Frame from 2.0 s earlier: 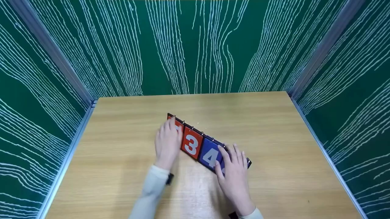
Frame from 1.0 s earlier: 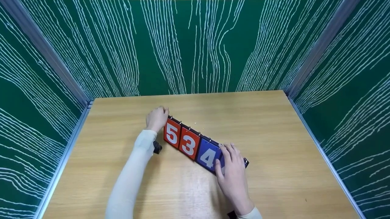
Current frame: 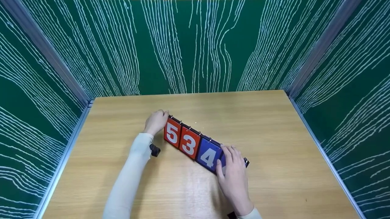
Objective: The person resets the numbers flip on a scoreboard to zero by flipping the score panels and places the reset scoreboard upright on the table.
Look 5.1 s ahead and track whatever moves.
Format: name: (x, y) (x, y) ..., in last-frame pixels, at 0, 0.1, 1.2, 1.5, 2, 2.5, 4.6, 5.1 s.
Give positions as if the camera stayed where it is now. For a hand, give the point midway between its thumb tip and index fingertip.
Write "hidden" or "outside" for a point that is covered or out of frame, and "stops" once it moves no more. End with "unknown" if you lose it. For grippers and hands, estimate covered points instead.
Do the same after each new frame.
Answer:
right hand: (228, 151) (227, 152) (243, 143) (247, 138) (240, 147) (239, 153) (242, 155) (241, 155)

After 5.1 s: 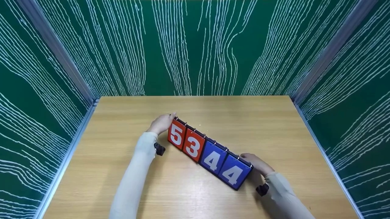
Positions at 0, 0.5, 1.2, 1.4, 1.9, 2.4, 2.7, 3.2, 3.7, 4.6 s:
blue score card with 2 and 4: hidden hidden (243, 159) (243, 156) (244, 153) (249, 148) (249, 146) (253, 143) (252, 147) (230, 171)
right hand: (245, 159) (245, 158) (252, 153) (254, 150) (258, 144) (268, 132) (270, 129) (271, 127) (268, 135) (234, 184)

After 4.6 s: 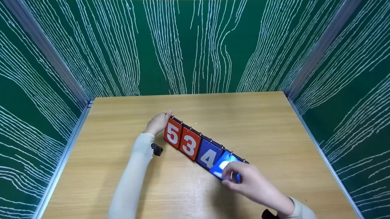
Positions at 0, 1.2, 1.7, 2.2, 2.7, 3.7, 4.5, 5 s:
right hand: (230, 180) (223, 187) (225, 185) (224, 185) (224, 185) (222, 180) (220, 173) (225, 158)

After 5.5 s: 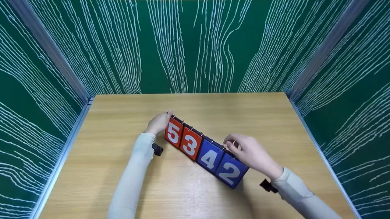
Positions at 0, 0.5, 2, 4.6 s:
right hand: (232, 143) (236, 128) (232, 150) unknown

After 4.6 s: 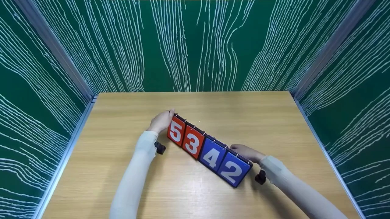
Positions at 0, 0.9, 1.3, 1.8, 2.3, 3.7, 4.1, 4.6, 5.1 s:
blue score card with 1 and 2: hidden hidden (243, 157) (244, 154) (245, 151) (253, 142) (252, 145) (240, 154) (231, 167)

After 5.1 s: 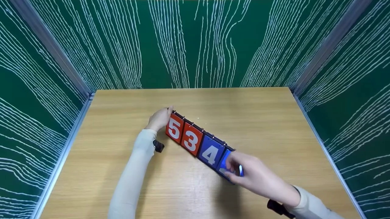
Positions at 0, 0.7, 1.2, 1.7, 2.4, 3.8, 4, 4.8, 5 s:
right hand: (235, 171) (224, 184) (223, 185) (225, 180) (225, 179) (225, 178) (225, 178) (226, 172) (225, 170)

